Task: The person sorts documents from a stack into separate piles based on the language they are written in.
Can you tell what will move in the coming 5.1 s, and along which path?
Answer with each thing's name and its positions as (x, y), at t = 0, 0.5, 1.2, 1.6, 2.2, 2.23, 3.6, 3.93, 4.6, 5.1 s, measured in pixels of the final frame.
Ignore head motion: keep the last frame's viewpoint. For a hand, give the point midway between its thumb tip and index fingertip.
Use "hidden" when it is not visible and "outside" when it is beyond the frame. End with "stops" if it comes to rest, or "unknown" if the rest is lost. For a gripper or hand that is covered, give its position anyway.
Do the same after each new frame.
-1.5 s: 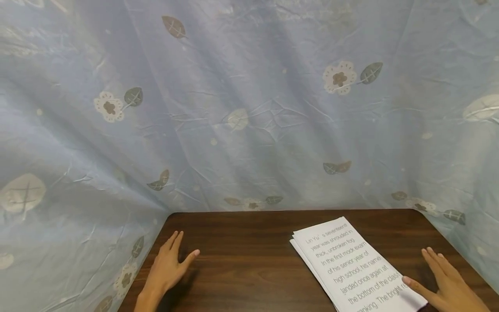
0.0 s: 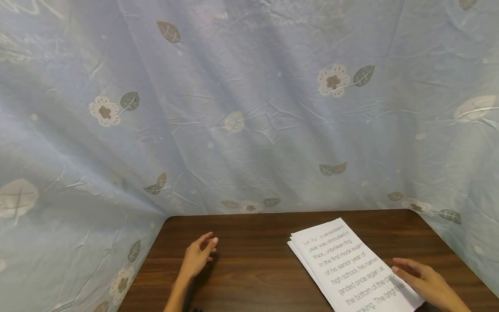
stack of printed papers: (349, 266) (348, 266) (332, 267) (316, 266) (311, 265) (311, 265) (303, 267) stops
sheet with English text: (351, 265) (350, 265) (334, 266) (318, 265) (314, 264) (314, 264) (305, 266) stops
left hand: (215, 235) (228, 250) (235, 249) (238, 248) (248, 247) (249, 247) (266, 248) (269, 255) (270, 258) (272, 260)
right hand: (391, 262) (389, 260) (366, 266) (351, 268) (347, 261) (346, 260) (328, 248) (330, 256) (329, 258) (328, 259)

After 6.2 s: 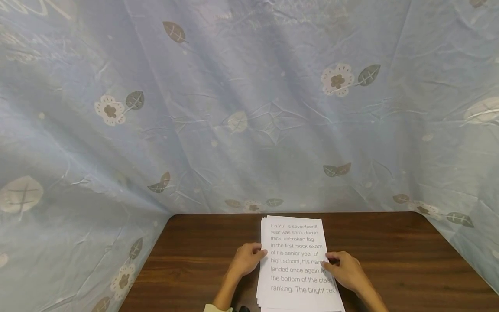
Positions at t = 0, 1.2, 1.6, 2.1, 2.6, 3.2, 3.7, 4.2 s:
sheet with English text: (298, 259) (302, 253) (317, 252) (347, 254) (362, 257) (372, 261) stops
left hand: (264, 247) (267, 241) (281, 241) (307, 242) (323, 245) (332, 249) (334, 251) (330, 246)
right hand: (323, 259) (333, 252) (349, 253) (379, 256) (393, 257) (402, 260) stops

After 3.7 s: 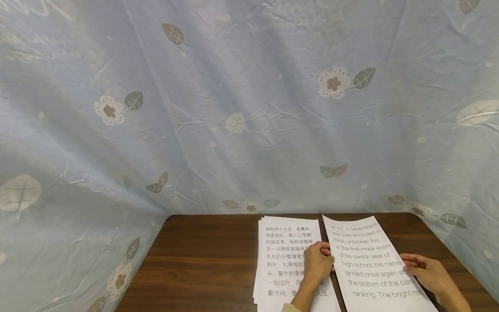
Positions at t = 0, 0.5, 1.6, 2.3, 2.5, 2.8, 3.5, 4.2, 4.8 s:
sheet with Chinese text: (294, 262) (294, 262) (294, 262) (294, 262) (294, 262) (294, 262) (294, 261) (291, 260) (281, 257)
left hand: (331, 251) (326, 246) (261, 238) (257, 244) (258, 245) (259, 246) (261, 246) (259, 246) (249, 246)
right hand: (399, 262) (401, 258) (341, 249) (324, 250) (324, 252) (322, 256) (320, 256) (320, 254) (312, 254)

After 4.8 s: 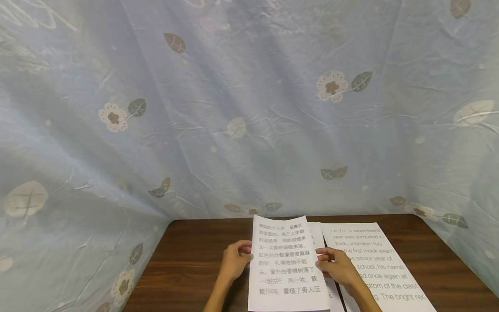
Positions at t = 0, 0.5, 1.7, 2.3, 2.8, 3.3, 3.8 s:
sheet with Chinese text: (284, 260) (266, 260) (235, 263) (227, 263) stops
left hand: (252, 249) (235, 249) (205, 252) (198, 253) stops
right hand: (314, 257) (297, 257) (265, 257) (256, 258) (256, 259) (255, 261) (262, 258)

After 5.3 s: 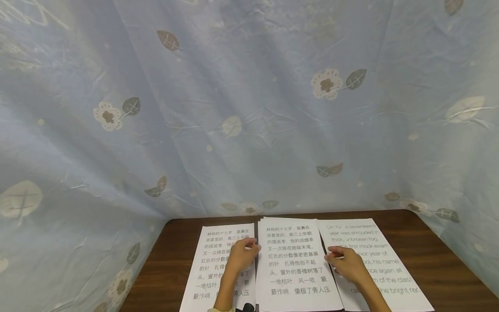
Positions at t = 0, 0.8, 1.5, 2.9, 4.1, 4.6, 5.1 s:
sheet with Chinese text: (295, 261) (295, 261) (294, 260) (288, 257) (285, 254) (267, 253) (249, 256)
left hand: (257, 242) (259, 246) (261, 248) (255, 242) (251, 243) (234, 243) (217, 246)
right hand: (325, 252) (321, 254) (321, 256) (316, 248) (314, 245) (296, 243) (278, 246)

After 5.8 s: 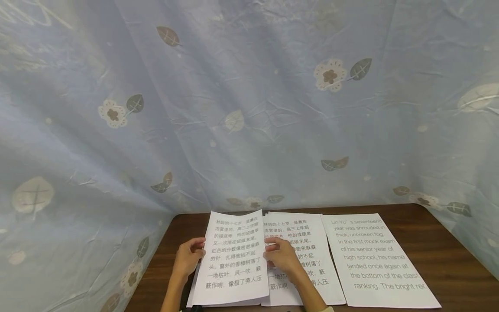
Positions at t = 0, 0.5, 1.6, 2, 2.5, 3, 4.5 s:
left hand: (204, 245) (200, 246) (201, 246) (199, 245) (199, 243) (211, 240) (264, 238)
right hand: (264, 246) (258, 249) (257, 251) (257, 252) (262, 249) (286, 245) (328, 246)

